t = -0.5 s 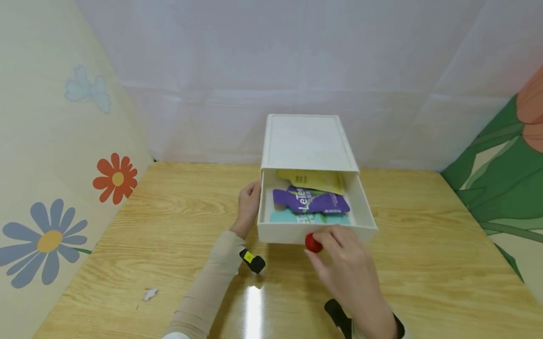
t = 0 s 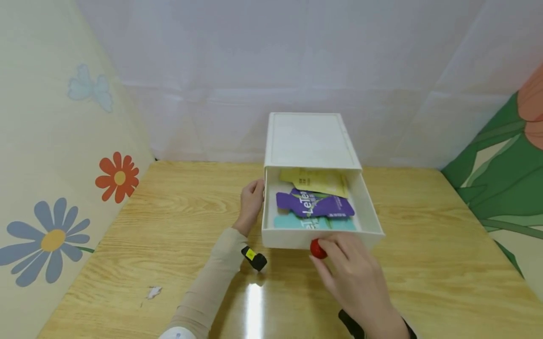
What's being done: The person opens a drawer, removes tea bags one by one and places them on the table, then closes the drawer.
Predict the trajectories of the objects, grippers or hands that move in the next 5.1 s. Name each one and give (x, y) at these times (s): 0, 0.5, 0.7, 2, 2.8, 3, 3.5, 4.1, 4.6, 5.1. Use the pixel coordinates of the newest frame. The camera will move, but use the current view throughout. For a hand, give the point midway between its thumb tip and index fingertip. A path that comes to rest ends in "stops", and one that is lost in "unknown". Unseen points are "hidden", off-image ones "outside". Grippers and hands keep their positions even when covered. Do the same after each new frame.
right hand: (326, 251) (326, 253) (326, 252) (372, 216) (335, 183) (334, 183) (332, 185) (332, 181) (331, 180) (327, 177)

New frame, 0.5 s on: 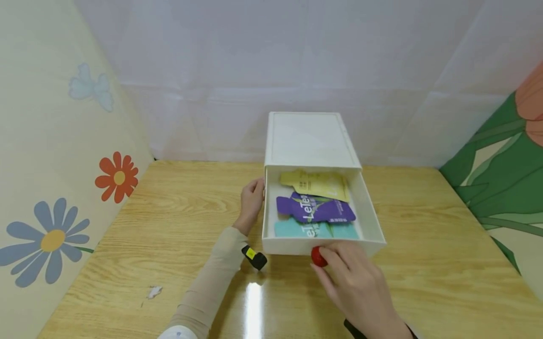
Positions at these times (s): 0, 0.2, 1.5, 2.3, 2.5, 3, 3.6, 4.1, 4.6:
right hand: (327, 259) (327, 259) (374, 224) (336, 188) (335, 188) (332, 189) (332, 186) (332, 184) (328, 182)

